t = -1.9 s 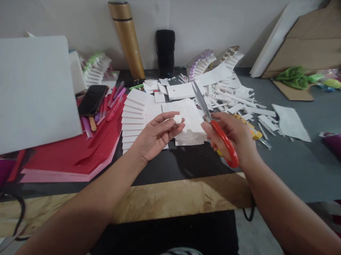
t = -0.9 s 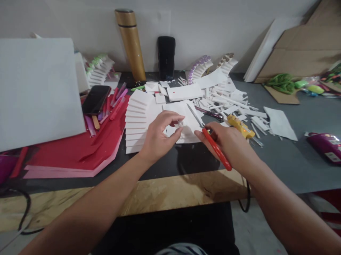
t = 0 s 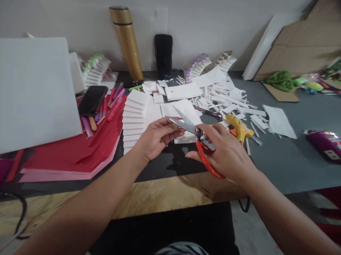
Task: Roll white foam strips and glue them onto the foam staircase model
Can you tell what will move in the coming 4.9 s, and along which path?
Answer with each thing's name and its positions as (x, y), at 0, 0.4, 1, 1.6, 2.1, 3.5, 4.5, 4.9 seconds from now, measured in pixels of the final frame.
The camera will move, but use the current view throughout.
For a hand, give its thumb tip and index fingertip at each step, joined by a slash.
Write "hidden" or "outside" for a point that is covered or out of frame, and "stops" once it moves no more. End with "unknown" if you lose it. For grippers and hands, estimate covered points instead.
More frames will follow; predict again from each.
scissors with red and yellow handles: (201, 138) (201, 138) (205, 142) (192, 140) stops
small white rolled piece: (178, 122) (179, 121) (180, 122) (177, 119) (173, 116) (173, 117) stops
yellow hot glue gun: (239, 128) (239, 128) (239, 128) (239, 128) (239, 128) (216, 112) (212, 116) (212, 116)
left hand: (180, 126)/(180, 121) (179, 126)/(179, 121) (178, 124)/(178, 120) (175, 122)/(175, 114) (171, 118)/(173, 112) (170, 118)/(173, 116) (173, 119)/(174, 116) (173, 120)/(174, 117)
right hand: (187, 155)/(197, 129) (187, 154)/(197, 130) (192, 144)/(200, 137) (192, 143)/(198, 144) (232, 135)/(247, 149) (209, 117)/(205, 129) (204, 122)/(204, 136) (204, 123)/(206, 137)

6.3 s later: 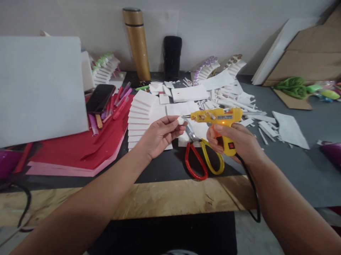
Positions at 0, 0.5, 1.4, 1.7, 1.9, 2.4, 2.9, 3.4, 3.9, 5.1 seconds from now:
small white rolled piece: (181, 120) (180, 119) (182, 121) (183, 121) (185, 122) (185, 123) (188, 123) (129, 152) (127, 152) (125, 153)
yellow hot glue gun: (223, 120) (223, 120) (223, 117) (229, 119) (245, 130) (243, 137) (239, 136) (238, 140) stops
left hand: (178, 122)/(180, 119) (177, 122)/(177, 118) (181, 124)/(181, 119) (181, 123)/(182, 120) (181, 124)/(183, 121) (183, 125)/(183, 121) (188, 129)/(186, 121) (129, 156)/(133, 147) (126, 155)/(131, 147) (126, 154)/(126, 151)
right hand: (212, 127)/(216, 143) (212, 126)/(217, 143) (222, 118)/(212, 133) (235, 112)/(225, 138) (250, 120)/(241, 139) (248, 133)/(235, 145) (225, 134)/(231, 133) (157, 148)/(153, 143) (154, 153)/(148, 148) (156, 152)/(150, 147)

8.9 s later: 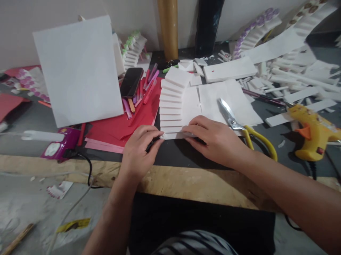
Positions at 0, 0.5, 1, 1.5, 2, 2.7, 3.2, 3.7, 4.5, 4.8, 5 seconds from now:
scissors with red and yellow handles: (240, 129) (240, 129) (240, 129) (240, 129) (240, 129) (240, 129) (240, 129) (243, 132) (258, 130) (267, 138) (267, 138)
small white rolled piece: (162, 135) (162, 135) (162, 136) (163, 136) (163, 135) (162, 128) stops
thin white sheet: (225, 102) (225, 102) (225, 102) (225, 102) (225, 102) (225, 102) (225, 102) (224, 99) (235, 101) (232, 96) (232, 101)
left hand: (161, 138)/(164, 133) (160, 137)/(164, 134) (161, 140)/(162, 130) (161, 138)/(167, 134) (161, 137)/(167, 134) (169, 142)/(156, 118) (168, 131)/(159, 110) (212, 120)/(213, 118) (224, 97)/(226, 100) (228, 94)/(221, 106) (226, 97)/(219, 103)
right hand: (189, 137)/(183, 133) (189, 137)/(184, 133) (190, 137)/(184, 133) (189, 137)/(183, 133) (190, 137)/(183, 133) (190, 136)/(184, 134) (206, 121)/(202, 121) (234, 130)/(245, 124) (244, 130)/(257, 120) (266, 83)/(269, 86) (282, 61)/(260, 79)

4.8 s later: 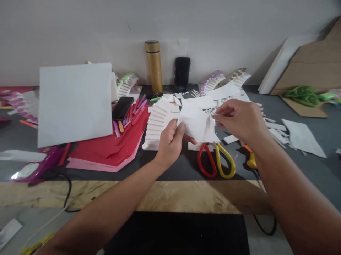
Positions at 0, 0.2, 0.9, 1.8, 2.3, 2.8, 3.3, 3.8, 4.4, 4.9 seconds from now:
thin white sheet: (194, 123) (195, 126) (201, 135) (204, 143) (204, 142) (204, 143) (204, 143) (205, 143) (204, 139) (207, 135)
left hand: (189, 122)/(188, 130) (189, 124)/(187, 127) (188, 125)/(188, 124) (183, 119)/(190, 123) (187, 124)/(190, 122) (183, 125)/(188, 122) (188, 127)/(187, 124) (189, 126)/(189, 125) (182, 127)/(188, 124) (185, 123)/(186, 120)
right hand: (214, 115)/(217, 117) (216, 106)/(211, 113) (201, 130)/(198, 127) (206, 129)/(200, 130) (203, 130)/(197, 125) (204, 129)/(197, 126) (205, 128)/(197, 122) (198, 133)/(195, 129) (204, 133)/(199, 127) (226, 112)/(212, 109)

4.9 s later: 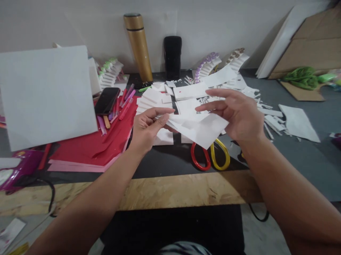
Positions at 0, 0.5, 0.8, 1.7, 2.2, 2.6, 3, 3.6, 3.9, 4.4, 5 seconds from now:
thin white sheet: (198, 128) (195, 135) (194, 133) (194, 127) (202, 146) (203, 144) (206, 145) (211, 148) (211, 147) (191, 135) (186, 131)
left hand: (173, 115)/(174, 112) (179, 123)/(181, 115) (183, 125)/(183, 121) (176, 122)/(179, 118) (185, 136)/(187, 131) (183, 138)/(185, 134) (185, 134)/(183, 139) (185, 136)/(181, 139) (186, 134)/(187, 138) (187, 135)/(184, 142) (184, 128)/(186, 143)
right hand: (219, 100)/(204, 97) (191, 128)/(187, 129) (190, 129)/(187, 126) (204, 121)/(198, 118) (185, 139)/(182, 142) (186, 135)/(192, 141) (185, 135)/(192, 142) (185, 134)/(193, 138) (190, 134)/(193, 137) (189, 135)/(194, 142) (191, 130)/(190, 138)

